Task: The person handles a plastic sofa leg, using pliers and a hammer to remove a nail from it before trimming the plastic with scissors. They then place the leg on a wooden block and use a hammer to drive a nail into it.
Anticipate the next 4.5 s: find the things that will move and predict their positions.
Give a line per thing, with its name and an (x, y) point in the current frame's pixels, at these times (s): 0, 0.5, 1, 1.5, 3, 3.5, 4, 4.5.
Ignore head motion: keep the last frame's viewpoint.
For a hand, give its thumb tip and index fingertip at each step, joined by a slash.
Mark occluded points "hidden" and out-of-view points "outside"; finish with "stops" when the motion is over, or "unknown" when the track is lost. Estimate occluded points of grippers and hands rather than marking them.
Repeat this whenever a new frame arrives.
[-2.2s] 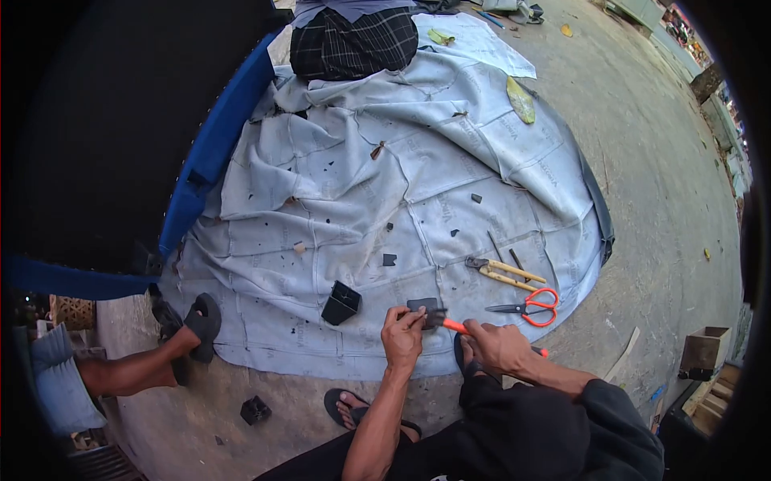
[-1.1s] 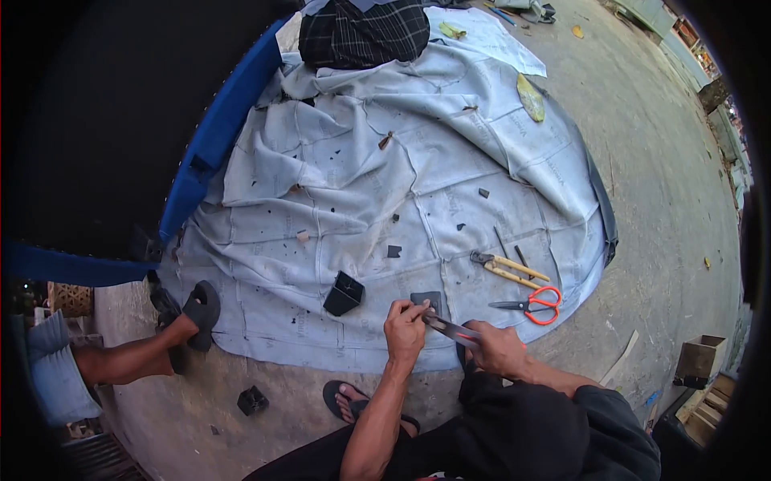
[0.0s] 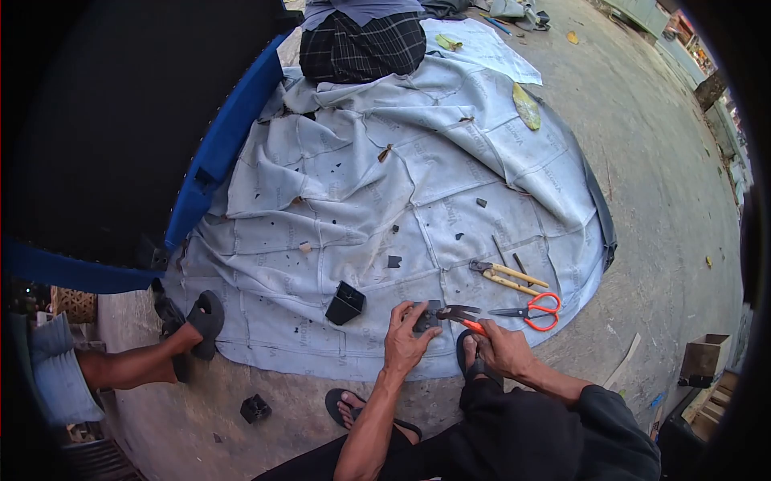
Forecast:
claw hammer with orange handle: (472, 325) (461, 341) (453, 318) (459, 315) (491, 310) stops
black plastic sofa leg: (428, 316) (425, 316) (426, 318) (427, 311) (472, 295) (465, 292) (414, 313) (416, 312)
black plastic sofa leg: (346, 303) (346, 303) (346, 303) (346, 303) (348, 305) (425, 306) (406, 328) hidden
left hand: (437, 328)/(424, 303) (435, 335)/(417, 306) (438, 333)/(417, 305) (436, 323)/(421, 296) (355, 321)/(329, 301) (431, 323)/(419, 288) (417, 337)/(394, 290) (427, 332)/(403, 299)
right hand: (477, 341)/(480, 323) (460, 343)/(464, 331) (462, 336)/(468, 327) (462, 331)/(466, 317) (471, 310)/(485, 271) (464, 313)/(478, 271) (424, 332)/(413, 304) (472, 300)/(478, 271)

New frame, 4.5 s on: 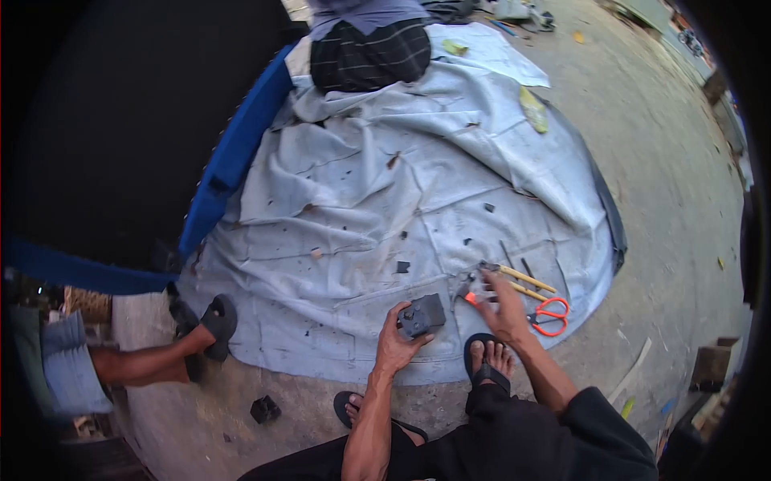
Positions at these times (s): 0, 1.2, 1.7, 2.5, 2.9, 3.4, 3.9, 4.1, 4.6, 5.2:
claw hammer with orange handle: (475, 299) (475, 299) (475, 299) (488, 309) (549, 329) (620, 392) stops
black plastic sofa leg: (422, 316) (460, 296) (475, 278) (559, 264) (581, 258) (654, 287) (676, 296) (671, 300) (669, 304) (660, 293)
short metal punch: (526, 267) (526, 267) hidden hidden hidden hidden (664, 367) (666, 368) hidden hidden
left hand: (432, 336)/(409, 303) (468, 318)/(452, 277) (484, 302)/(465, 255) (564, 293)/(553, 239) (579, 289)/(581, 234) (656, 304)/(653, 246) (676, 289)/(680, 285) (671, 291)/(675, 289) (671, 296)/(671, 292) (660, 286)/(663, 281)
right hand: (477, 304)/(484, 276) (539, 266)/(539, 262) (505, 253)/(512, 247) (509, 330)/(518, 317) (571, 353)/(577, 348) (652, 399)/(653, 395) (663, 372)/(666, 367) (666, 372)/(671, 365) (708, 353)/(710, 344) (709, 355)/(714, 350)

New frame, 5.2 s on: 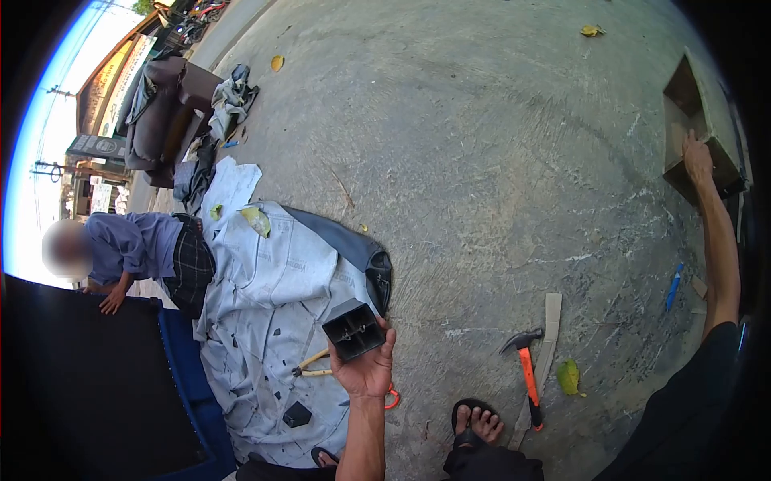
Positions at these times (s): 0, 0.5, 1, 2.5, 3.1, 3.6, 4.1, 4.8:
claw hammer with orange handle: (529, 376) (529, 376) (529, 376) hidden (527, 366) outside hidden (352, 472)
black plastic sofa leg: (354, 332) (326, 351) (246, 394) (324, 424) (360, 384) (376, 392) (376, 391) (373, 398)
wooden box stool with padded side: (702, 130) (636, 239) (439, 316) (361, 310) stops
short metal punch: hidden (646, 305) hidden outside (340, 394) (348, 407) (347, 405) (345, 411)
left hand: (327, 342)/(347, 316) (295, 362)/(308, 336) (228, 407)/(229, 383) (336, 453)/(280, 425) (370, 415)/(328, 374) (380, 425)/(343, 377) (379, 428)/(344, 379) (369, 429)/(330, 378)
right hand: (690, 146)/(689, 132) (627, 288)/(658, 263) (546, 343)/(542, 346) outside (527, 380)/(544, 370) outside outside outside

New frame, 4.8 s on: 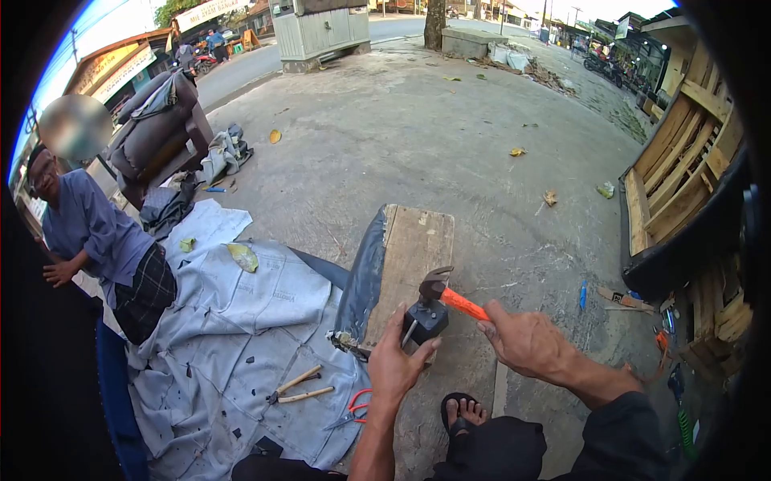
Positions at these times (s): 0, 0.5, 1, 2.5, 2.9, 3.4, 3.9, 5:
claw hammer with orange handle: (465, 304) (501, 298) (495, 414) stops
orange-handled scissors: (354, 410) (354, 410) (354, 410) (407, 382) (436, 368) (434, 378) (434, 383) (458, 362)
short metal punch: (408, 333) (395, 278) (406, 306) (323, 371) (316, 376) (325, 377) (334, 375) (370, 370)
small black plastic piece: hidden hidden hidden hidden (367, 355) (373, 354) (387, 360) (416, 367)
left hand: (432, 339)/(395, 308) (404, 279)/(413, 279) (419, 305)/(410, 293) (363, 372)/(348, 369) (363, 361)/(355, 350) (372, 361)/(363, 351) (382, 363)/(377, 354) (409, 369)/(407, 355)
right hand: (485, 328)/(499, 319) (510, 324)/(514, 320) (429, 409)/(423, 401) (394, 394)/(417, 358) (412, 381)/(437, 348) (412, 397)/(434, 357) (423, 388)/(436, 367) (424, 367)/(435, 331)

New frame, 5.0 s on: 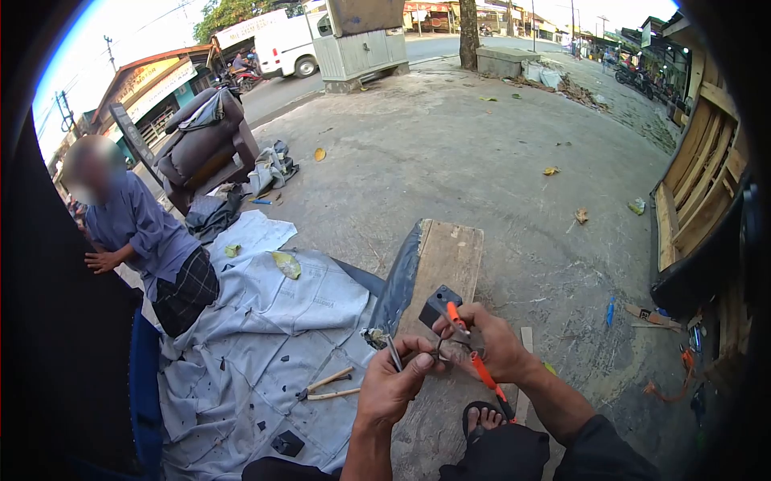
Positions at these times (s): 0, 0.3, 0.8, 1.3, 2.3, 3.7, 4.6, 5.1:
orange-handled scissors: (467, 343) (459, 344) (451, 352) (458, 358) (464, 356) (455, 349) (469, 358) (548, 373)
short metal punch: (394, 354) (402, 356) (380, 357) (384, 369) (385, 367) (386, 369) (385, 366) (382, 325)
small black plastic piece: (435, 354) (437, 339) (414, 331) (421, 335) (404, 339) (403, 334) (419, 348) (410, 301)
left hand: (428, 354)/(428, 344) (433, 348)/(431, 338) (411, 340)/(408, 328) (415, 343)/(411, 328) (396, 339)/(393, 336) (395, 339)/(391, 330) (419, 346)/(417, 343) (414, 306)/(415, 300)
right hand: (443, 357)/(455, 323) (435, 353)/(451, 325) (436, 370)/(455, 344) (443, 371)/(460, 361) (450, 380)/(472, 358) (431, 371)/(457, 352) (460, 381)/(478, 355) (549, 381)/(560, 373)

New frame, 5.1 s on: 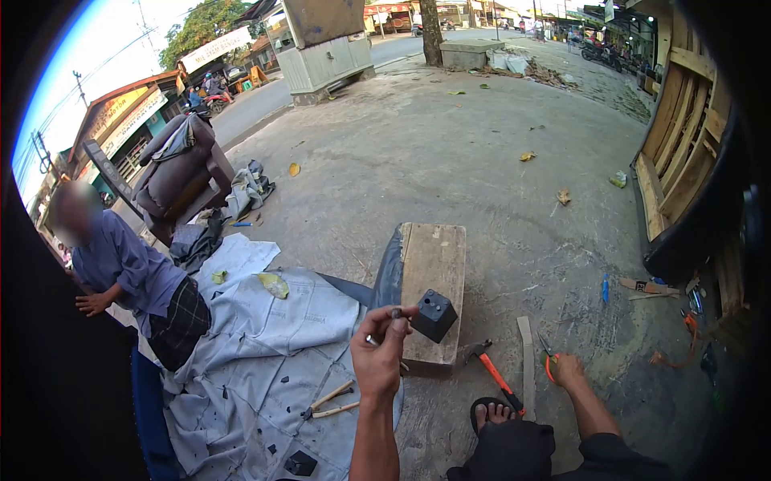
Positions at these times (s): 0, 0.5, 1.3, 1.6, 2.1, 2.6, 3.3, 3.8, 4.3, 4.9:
claw hammer with orange handle: (496, 376) (496, 376) (496, 376) (496, 376) (496, 376) (494, 372) (535, 339) (518, 348) (513, 348) (523, 359)
black plastic sofa leg: (432, 315) (432, 315) (451, 324) (469, 333) (465, 338) (464, 344) (464, 348) (463, 348) (465, 351) (457, 374)
short metal punch: (371, 340) (386, 308) hidden hidden hidden hidden hidden hidden hidden hidden
small black plastic piece: (396, 313) (412, 285) hidden hidden hidden hidden hidden hidden hidden hidden
left hand: (401, 316)/(400, 310) (416, 291)/(413, 284) (463, 339)/(441, 308) (478, 346)/(462, 315) (474, 350)/(459, 316) (463, 360)/(464, 322) (460, 368)/(465, 331) (461, 366)/(465, 328) (459, 367)/(460, 331) (454, 387)/(451, 351)
right hand: (553, 368)/(563, 358) (555, 380)/(561, 370) (457, 300)/(455, 297) (477, 311)/(479, 307) (469, 313)/(475, 311) (499, 391)/(509, 379) (544, 375)/(549, 359) (539, 376)/(545, 366) (532, 376)/(540, 369) (533, 382)/(538, 364)

